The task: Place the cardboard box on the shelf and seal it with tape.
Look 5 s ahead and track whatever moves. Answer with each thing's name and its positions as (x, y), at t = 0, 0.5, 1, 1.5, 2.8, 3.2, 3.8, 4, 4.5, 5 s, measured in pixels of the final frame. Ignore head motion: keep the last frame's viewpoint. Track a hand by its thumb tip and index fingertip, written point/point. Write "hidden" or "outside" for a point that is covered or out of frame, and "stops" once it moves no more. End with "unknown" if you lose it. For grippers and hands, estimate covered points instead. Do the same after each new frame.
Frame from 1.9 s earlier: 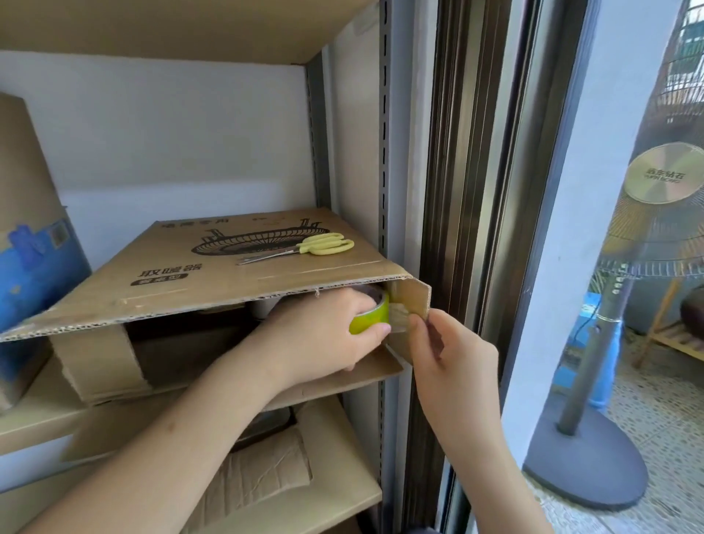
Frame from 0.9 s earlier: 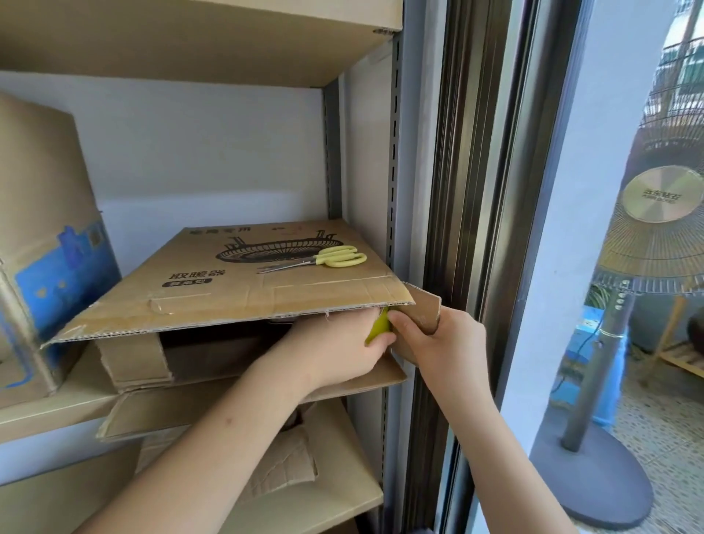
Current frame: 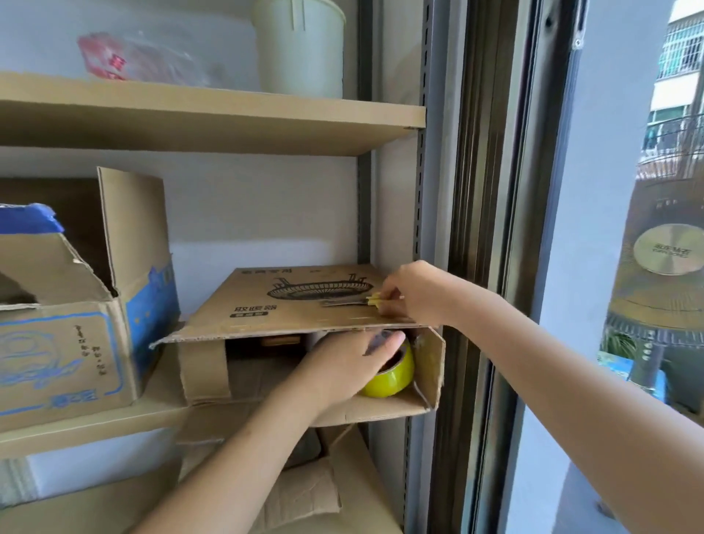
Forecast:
yellow-green roll of clear tape: (386, 369) (389, 365) (390, 356) (390, 356) (372, 353) (365, 358) (373, 354) (373, 356) (364, 358) (358, 363)
yellow-handled scissors: (368, 299) (410, 281) (427, 428) (455, 360) (382, 382) (371, 359) (374, 377) (377, 381) (369, 413) (420, 373)
left hand: (401, 333)/(396, 315) (408, 379)/(401, 356) (411, 380)/(406, 330) (406, 373)/(403, 348) (386, 368)/(385, 352) (378, 364)/(366, 374) (379, 368)/(377, 364) (382, 373)/(387, 350) (377, 372)/(377, 359) (401, 341)/(364, 340)
right hand: (377, 304)/(381, 299) (417, 293)/(418, 295) (412, 464)/(418, 450) (433, 368)/(437, 368) (370, 363)/(376, 417) (371, 347)/(367, 389) (365, 369)/(372, 391) (356, 376)/(393, 390) (341, 419)/(377, 421) (402, 367)/(436, 337)

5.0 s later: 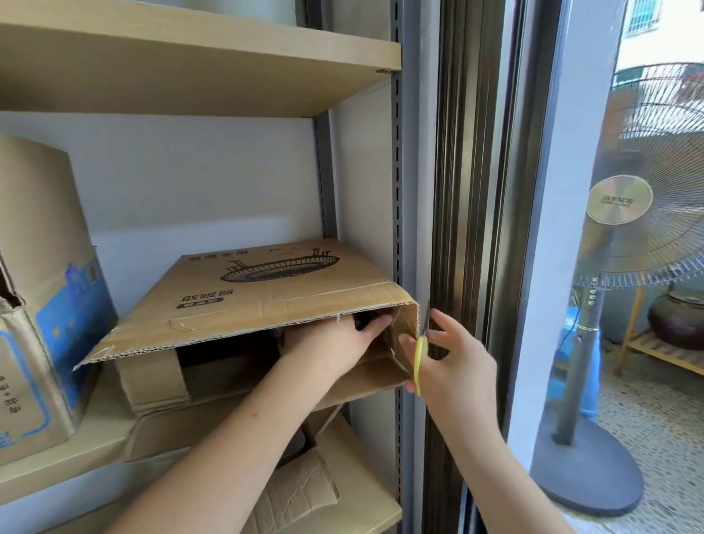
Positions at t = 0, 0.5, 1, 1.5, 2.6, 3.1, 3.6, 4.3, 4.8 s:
yellow-green roll of clear tape: (347, 345) (343, 351) (355, 386) (275, 312) (162, 321) outside outside outside outside
yellow-handled scissors: (421, 347) (420, 351) (443, 338) (313, 272) hidden (318, 272) stops
left hand: (392, 315)/(348, 319) (399, 311)/(369, 327) (376, 394)/(372, 371) (261, 241)/(284, 253) (187, 237)/(185, 210) outside outside outside outside
right hand: (399, 343)/(430, 305) (404, 351)/(411, 312) (420, 338)/(425, 283) (306, 274)/(304, 267) (191, 147)/(191, 159) (85, 529)/outside outside outside outside

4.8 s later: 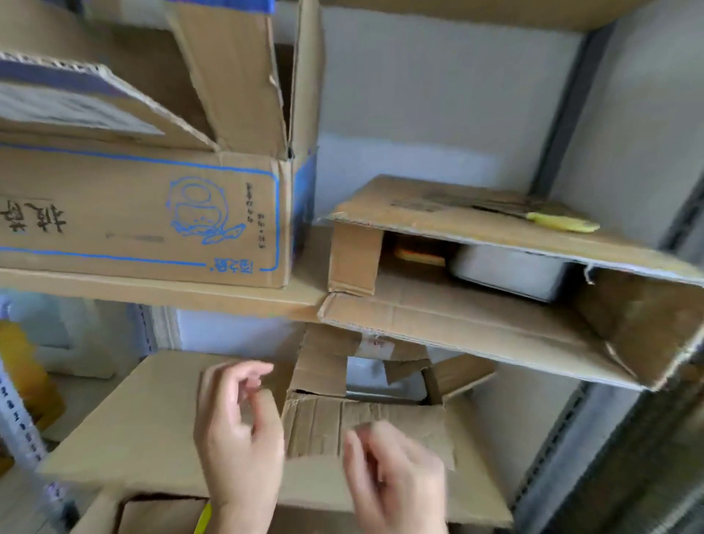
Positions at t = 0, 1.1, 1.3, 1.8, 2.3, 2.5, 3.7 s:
flat brown cardboard box with black heater drawing: (495, 251) (499, 243) (505, 239) (510, 244) (515, 241) (516, 242) (501, 237)
left hand: (250, 392)/(267, 367) (378, 250)/(347, 247) (403, 241)/(347, 234) (358, 257)/(341, 221) (398, 255)/(388, 211) (394, 257)/(387, 195) (400, 251)/(346, 207)
right hand: (348, 427)/(350, 454) (628, 326)/(693, 280) (587, 282)/(691, 259) (664, 312)/(654, 291) (613, 311)/(647, 317) (660, 342)/(646, 304) (600, 297)/(645, 267)

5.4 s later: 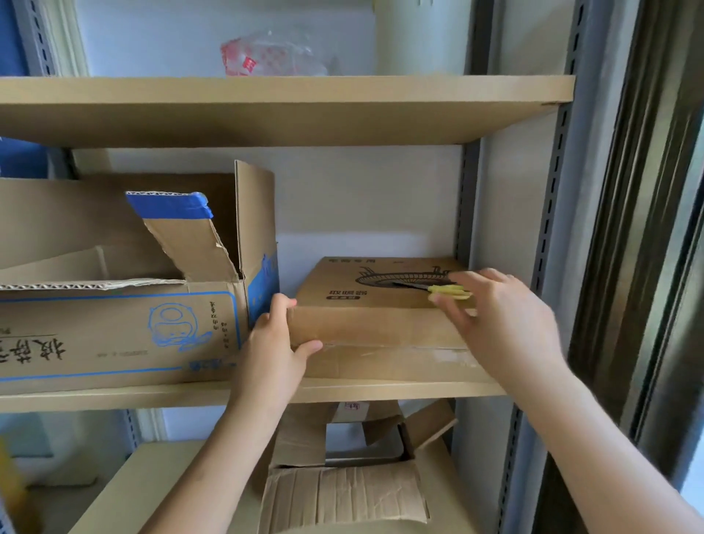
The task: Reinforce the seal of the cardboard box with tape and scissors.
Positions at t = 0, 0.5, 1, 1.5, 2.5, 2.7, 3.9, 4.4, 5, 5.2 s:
flat brown cardboard box with black heater drawing: (391, 314) (416, 309) (310, 334) (310, 334) (310, 334) (310, 334) (384, 316) (392, 313) (399, 310) (397, 310)
yellow-green roll of clear tape: hidden hidden outside outside outside outside (623, 446) (523, 369) (516, 377) (511, 369)
yellow-handled scissors: (438, 290) (365, 280) (316, 323) (271, 363) stops
left hand: (320, 337)/(294, 305) (343, 341)/(312, 301) (300, 436)/(281, 405) outside outside (257, 533)/(254, 514) (478, 345)/(445, 298) (484, 338)/(451, 296) (485, 339)/(454, 297) (452, 337)/(457, 293)
right hand: (435, 292)/(455, 268) (382, 312)/(364, 281) (270, 377)/(260, 378) outside outside/(197, 529) (256, 494)/(254, 501) (570, 403)/(563, 395) (541, 339)/(541, 338) (520, 337)/(519, 337) (521, 329)/(521, 333)

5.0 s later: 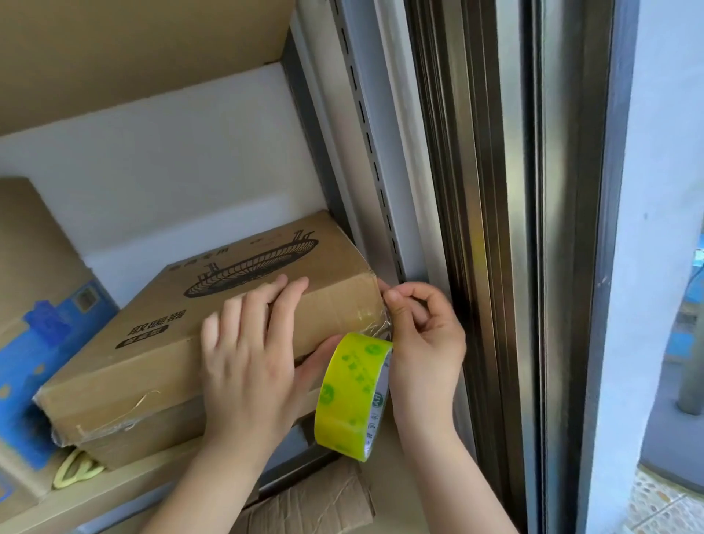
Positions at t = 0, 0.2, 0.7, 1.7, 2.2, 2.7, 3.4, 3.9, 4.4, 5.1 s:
flat brown cardboard box with black heater drawing: (215, 330) (216, 328) (209, 329) (211, 326) (159, 339) (191, 330) (196, 331) (230, 325) (232, 323) (222, 331)
yellow-green roll of clear tape: (353, 396) (342, 389) (349, 413) (192, 445) (28, 491) outside outside outside outside outside
left hand: (339, 326)/(296, 279) (309, 331)/(296, 273) (366, 388)/(370, 381) (282, 446)/(263, 437) (254, 407)/(210, 434) (211, 434)/(156, 461) (128, 448)/(65, 500) (109, 496)/outside (60, 470)/(13, 506) (99, 438)/(62, 475)
right hand: (392, 297)/(390, 299) (389, 288)/(390, 294) (381, 285)/(385, 311) (368, 312)/(371, 288) (298, 264)/(296, 233) (297, 264)/(307, 276) (223, 298)/(252, 303) (265, 285)/(291, 285) (266, 284)/(289, 283) (235, 297)/(264, 296)

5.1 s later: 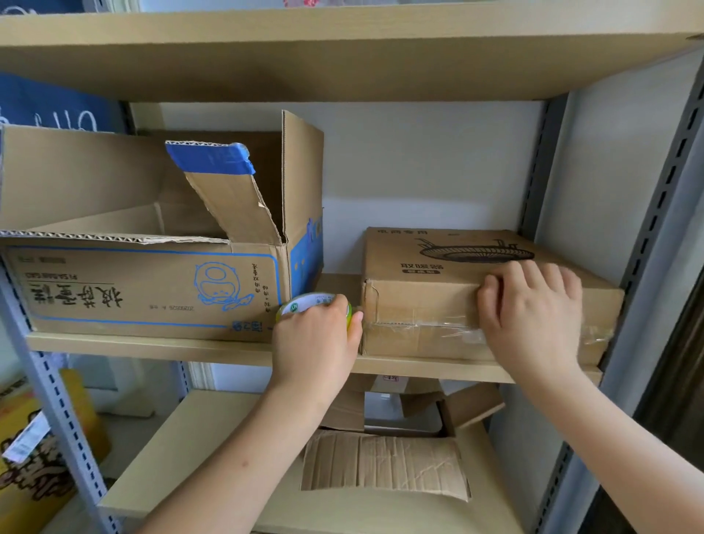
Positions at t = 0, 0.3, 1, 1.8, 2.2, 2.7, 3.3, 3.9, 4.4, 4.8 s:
flat brown cardboard box with black heater drawing: (475, 291) (484, 289) (475, 296) (479, 290) (479, 290) (479, 290) (479, 290) (479, 290) (452, 303) (438, 314)
yellow-green roll of clear tape: (313, 314) (323, 316) (316, 308) (320, 310) (325, 302) (321, 302) (315, 307) (312, 335) (303, 354) (298, 365)
yellow-handled scissors: (326, 331) (326, 331) (326, 331) (326, 331) (331, 338) (318, 372) (269, 352) (244, 342) (211, 361) (213, 379)
left hand: (355, 321)/(335, 332) (366, 321)/(340, 323) (346, 321)/(340, 324) (329, 326)/(296, 332) (345, 354)/(339, 351) (297, 371)/(302, 396) (288, 363)/(294, 378) (268, 325)/(286, 339) (253, 347)/(254, 335) (249, 366)/(255, 356)
right hand: (497, 271)/(504, 280) (385, 273)/(407, 284) (355, 319)/(405, 298) (349, 316)/(337, 289) (339, 287)/(330, 288) (332, 274)/(340, 279) (300, 308)/(308, 291) (315, 349)/(311, 338) (370, 346)/(359, 280) (258, 381)/(326, 346)

